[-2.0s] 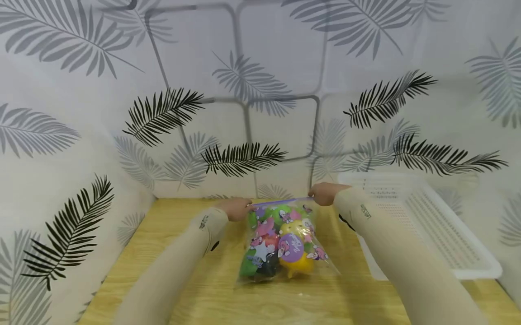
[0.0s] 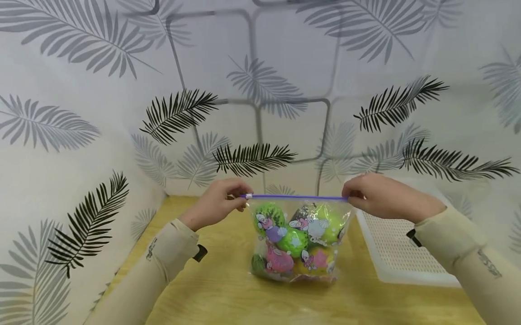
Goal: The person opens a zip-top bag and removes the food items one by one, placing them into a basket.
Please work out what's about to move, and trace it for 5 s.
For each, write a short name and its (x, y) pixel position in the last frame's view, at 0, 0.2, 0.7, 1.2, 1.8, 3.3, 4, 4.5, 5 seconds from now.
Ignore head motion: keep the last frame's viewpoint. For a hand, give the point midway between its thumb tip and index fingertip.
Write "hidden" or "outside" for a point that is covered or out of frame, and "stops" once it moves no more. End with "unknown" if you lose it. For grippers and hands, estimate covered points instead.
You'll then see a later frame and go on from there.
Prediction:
yellow-green toy pear: (329, 226) (330, 229) (332, 240) (331, 241) (330, 230) (333, 235) (333, 244) (338, 246) (338, 246)
green speckled toy custard apple: (293, 240) (294, 242) (297, 245) (298, 245) (294, 243) (298, 248) stops
left hand: (252, 195) (252, 195) (254, 196) (255, 196) (250, 196) (282, 228) stops
right hand: (338, 198) (320, 196) (264, 197) (269, 195) (320, 200) (346, 206) (312, 207) (314, 205) (310, 213)

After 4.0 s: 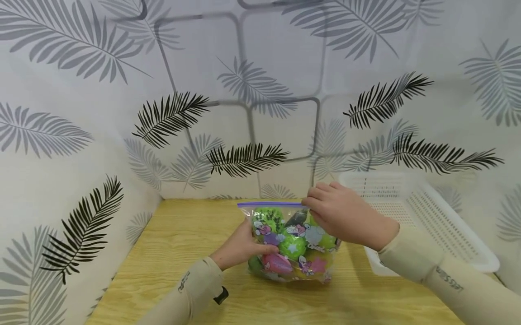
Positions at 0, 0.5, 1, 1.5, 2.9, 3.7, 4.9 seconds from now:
green speckled toy custard apple: (268, 220) (269, 221) (269, 221) (269, 221) (303, 205) (391, 221) (389, 251)
right hand: (304, 204) (306, 202) (302, 210) (283, 215) (299, 204) (379, 213) (316, 204)

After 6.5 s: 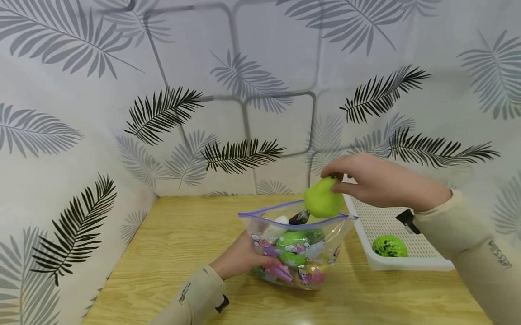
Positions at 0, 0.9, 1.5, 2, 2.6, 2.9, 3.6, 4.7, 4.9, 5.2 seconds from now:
yellow-green toy pear: (324, 200) (378, 221) (374, 219) stops
green speckled toy custard apple: (292, 247) (292, 247) (292, 247) (292, 247) (292, 247) (293, 250) (296, 238) (412, 218) (430, 235) (433, 243)
right hand: (323, 183) (373, 205) (363, 202) (307, 211) (297, 232) (295, 239) (294, 230) (405, 214) (417, 228) (423, 235)

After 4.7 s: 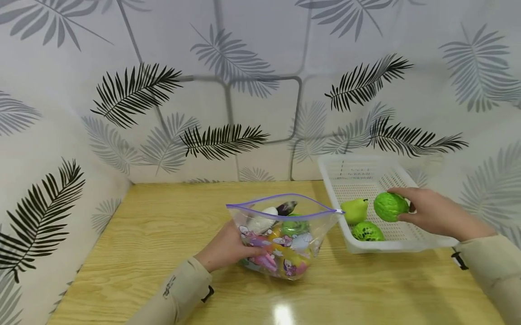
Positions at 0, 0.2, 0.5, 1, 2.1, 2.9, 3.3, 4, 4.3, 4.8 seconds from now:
green speckled toy custard apple: (390, 207) (404, 222) (407, 230) (393, 223) stops
white toy radish with green leaves: (262, 220) (262, 220) (262, 220) (262, 220) (262, 220) (266, 229) (276, 221) (342, 188) (372, 174) (398, 191)
right hand: (382, 202) (392, 215) (397, 221) (352, 205) (279, 212) (274, 217) (284, 209) (355, 180) (382, 172) (399, 185)

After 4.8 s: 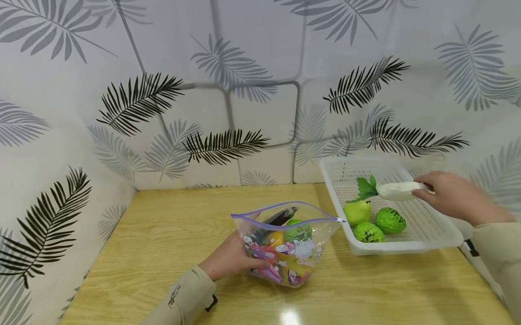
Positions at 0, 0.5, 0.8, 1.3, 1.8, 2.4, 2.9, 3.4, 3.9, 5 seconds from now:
white toy radish with green leaves: (397, 190) (399, 213) stops
green speckled toy custard apple: (298, 231) (298, 231) (298, 231) (298, 231) (298, 231) (297, 233) (296, 235) (302, 220) (355, 201) (407, 234)
right hand: (400, 185) (405, 206) (393, 206) (332, 204) (292, 213) (296, 226) (295, 227) (301, 212) (348, 195) (396, 222)

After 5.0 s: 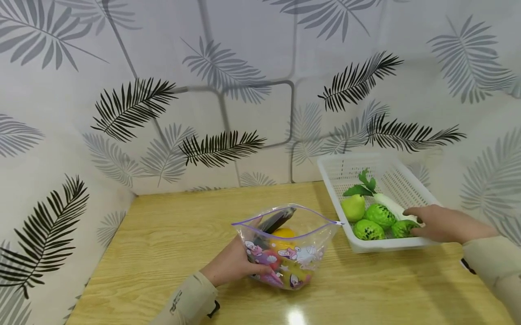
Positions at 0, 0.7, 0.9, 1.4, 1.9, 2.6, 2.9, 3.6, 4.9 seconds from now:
dark purple toy eggplant: (273, 223) (273, 223) (273, 223) (273, 223) (273, 223) (274, 226) (275, 228) (279, 222) (347, 191)
right hand: (395, 219) (352, 208) (326, 216) (296, 221) (292, 213) (290, 213) (290, 219) (296, 211) (354, 185)

